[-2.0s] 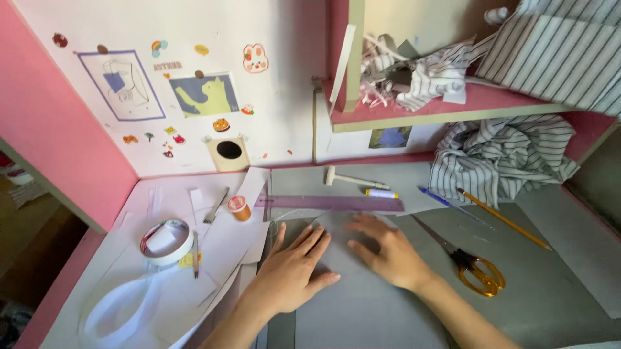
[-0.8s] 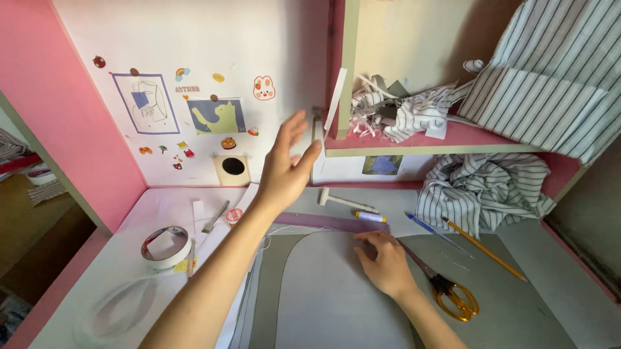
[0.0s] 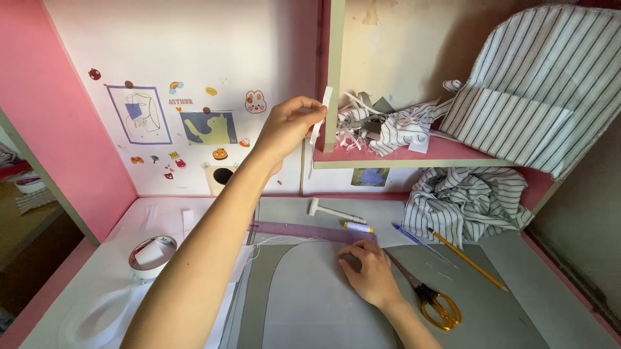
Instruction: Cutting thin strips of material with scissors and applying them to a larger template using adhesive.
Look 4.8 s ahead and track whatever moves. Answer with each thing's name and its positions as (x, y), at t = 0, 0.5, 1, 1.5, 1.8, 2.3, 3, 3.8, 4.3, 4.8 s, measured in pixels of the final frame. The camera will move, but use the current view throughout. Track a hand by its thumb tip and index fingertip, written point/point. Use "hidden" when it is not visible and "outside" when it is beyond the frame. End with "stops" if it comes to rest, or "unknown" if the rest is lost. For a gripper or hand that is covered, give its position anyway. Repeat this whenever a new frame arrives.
orange-handled scissors: (423, 292) (423, 292) (423, 292) (423, 292) (423, 292) (423, 299) (325, 254) (314, 271) stops
long white tape strip: (317, 126) (310, 131) (312, 159) (298, 245) (291, 248) (302, 239) (274, 226) (280, 227) (286, 234) (284, 229)
left hand: (324, 110)/(325, 113) (320, 108)/(318, 108) (332, 135)/(328, 133) (283, 220)/(287, 219) (273, 227)/(274, 225) (291, 246)/(293, 232) (272, 228)/(264, 214) (250, 220)/(257, 208) (259, 223)/(269, 212) (259, 222)/(268, 211)
right hand: (342, 263)/(339, 256) (343, 263)/(339, 257) (343, 262)/(338, 257) (348, 250)/(349, 245) (414, 288)/(409, 278) (439, 320)/(437, 302) (321, 277)/(313, 271) (316, 289)/(300, 263) (319, 295)/(301, 266) (320, 294)/(297, 262)

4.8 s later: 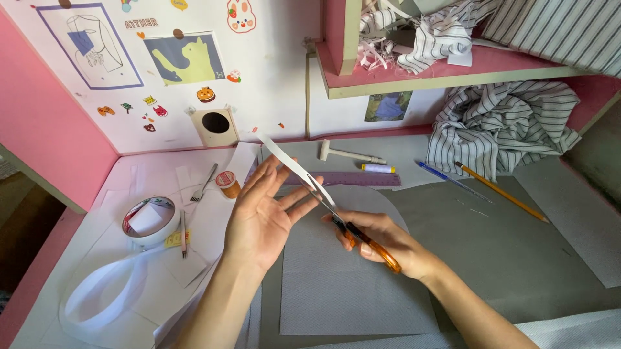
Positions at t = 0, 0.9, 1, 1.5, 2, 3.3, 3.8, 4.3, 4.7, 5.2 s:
orange-handled scissors: (345, 226) (346, 223) (346, 222) (339, 232) (343, 225) (338, 232) (337, 232) (335, 229) (330, 228) (336, 235)
long white tape strip: (305, 176) (304, 164) (299, 165) (284, 174) (304, 171) (294, 172) (292, 171) (291, 171) (287, 178) (291, 185)
left hand: (273, 171)/(281, 157) (297, 184)/(273, 146) (301, 186)/(263, 145) (302, 190)/(249, 146) (285, 211)/(281, 153) (272, 202)/(274, 151) (269, 199)/(269, 150) (266, 171)/(270, 153) (263, 160)/(265, 157) (269, 166)/(268, 166)
right hand: (361, 250)/(323, 214) (367, 246)/(329, 240) (369, 246)/(330, 238) (360, 256)/(321, 237) (359, 249)/(320, 221) (340, 254)/(319, 224) (338, 252)/(321, 222) (335, 252)/(321, 220) (330, 252)/(320, 220) (349, 252)/(315, 238)

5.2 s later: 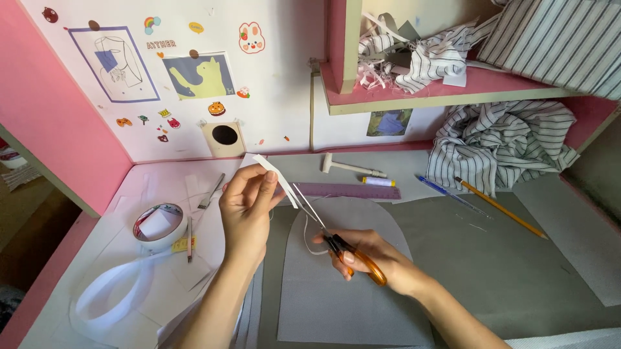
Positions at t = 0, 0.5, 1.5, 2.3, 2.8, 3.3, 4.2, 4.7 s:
orange-handled scissors: (333, 241) (368, 217) (387, 199) (386, 202) (352, 250) (347, 250) (345, 247) (342, 251)
long white tape strip: (292, 193) (285, 180) (356, 226) (332, 213) (294, 195) (296, 194) (304, 196) (307, 201)
left hand: (272, 175)/(271, 175) (275, 179)/(265, 167) (345, 225)/(340, 197) (316, 202)/(318, 206) (272, 177)/(277, 181) (279, 182)/(284, 185) (292, 186)/(294, 192) (291, 189)/(293, 192)
right hand: (343, 256)/(314, 244) (384, 245)/(343, 221) (355, 224)/(368, 201) (370, 215)/(363, 198) (351, 268)/(334, 260) (340, 269)/(331, 259) (344, 264)/(327, 260) (344, 267)/(323, 265)

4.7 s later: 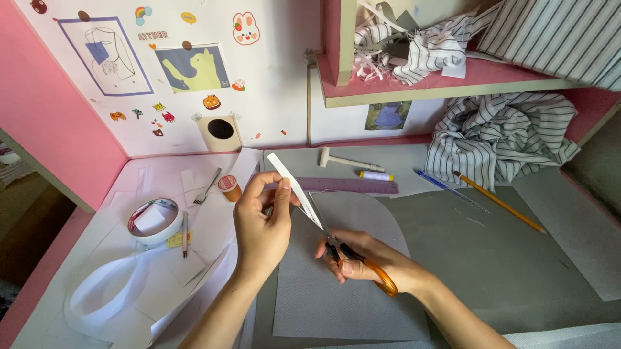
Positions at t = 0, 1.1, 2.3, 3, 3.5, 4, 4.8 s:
orange-handled scissors: (337, 246) (341, 238) (339, 236) (338, 232) (336, 237) (339, 237) (341, 237)
long white tape strip: (302, 196) (319, 199) (317, 197) (317, 197) (310, 200) (307, 194) (328, 211)
left hand: (285, 183)/(288, 187) (311, 196)/(313, 201) (306, 193)/(308, 200) (294, 191)/(306, 200) (283, 176)/(286, 177) (276, 176)/(278, 179) (309, 193)/(310, 192)
right hand: (338, 263)/(317, 261) (325, 256)/(330, 247) (319, 255)/(330, 248) (320, 253)/(341, 246) (318, 257)/(334, 253) (324, 252)/(336, 254) (321, 254)/(331, 249)

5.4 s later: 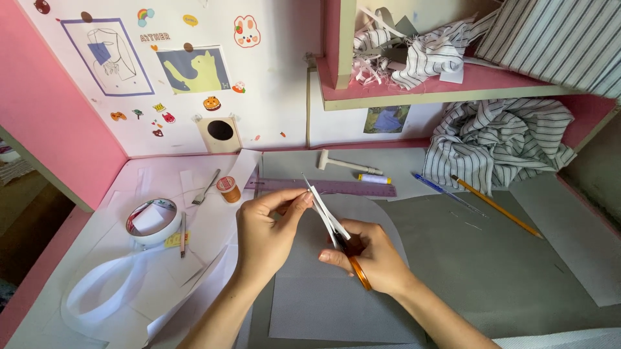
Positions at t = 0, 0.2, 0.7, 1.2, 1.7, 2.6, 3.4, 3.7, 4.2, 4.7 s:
orange-handled scissors: (340, 239) (339, 239) (341, 242) (344, 230) (346, 228) (432, 191) (441, 200) stops
long white tape strip: (331, 214) (330, 214) (329, 215) (337, 204) (336, 217) (368, 208) (349, 209) (361, 218) (355, 321) (350, 334)
short white tape strip: hidden hidden hidden (321, 217) (300, 146) (330, 163) (304, 159) (299, 177) (288, 244) (268, 241)
left hand: (307, 197)/(312, 194) (306, 195)/(310, 194) (303, 196)/(308, 197) (306, 195)/(308, 201) (304, 198)/(288, 155) (300, 197)/(287, 172) (307, 198)/(287, 170) (307, 215)/(280, 170) (298, 306)/(274, 241) (292, 326)/(255, 245)
right hand: (318, 257)/(338, 254) (318, 256)/(347, 252) (317, 257)/(341, 255) (322, 241)/(350, 243) (342, 239)/(352, 227) (412, 216)/(444, 189) (384, 229)/(378, 221) (415, 230)/(406, 231) (411, 325)/(425, 342) (407, 337)/(421, 340)

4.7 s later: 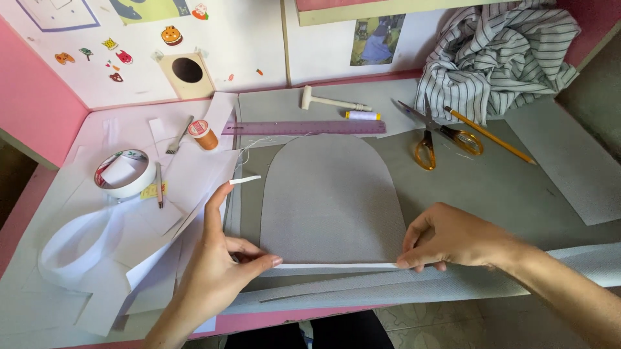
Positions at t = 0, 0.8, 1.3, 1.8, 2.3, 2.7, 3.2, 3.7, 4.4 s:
short white tape strip: (245, 179) (245, 177) (247, 177) (249, 182) (252, 183) (253, 183) (254, 185) (258, 186) (178, 146)
left hand: (277, 262)/(232, 185) (270, 264)/(225, 183) (270, 267)/(226, 184) (270, 267)/(231, 187) (271, 270)/(236, 189) (272, 271)/(239, 188) (271, 271)/(242, 189) (271, 272)/(248, 194) (251, 218)/(186, 157)

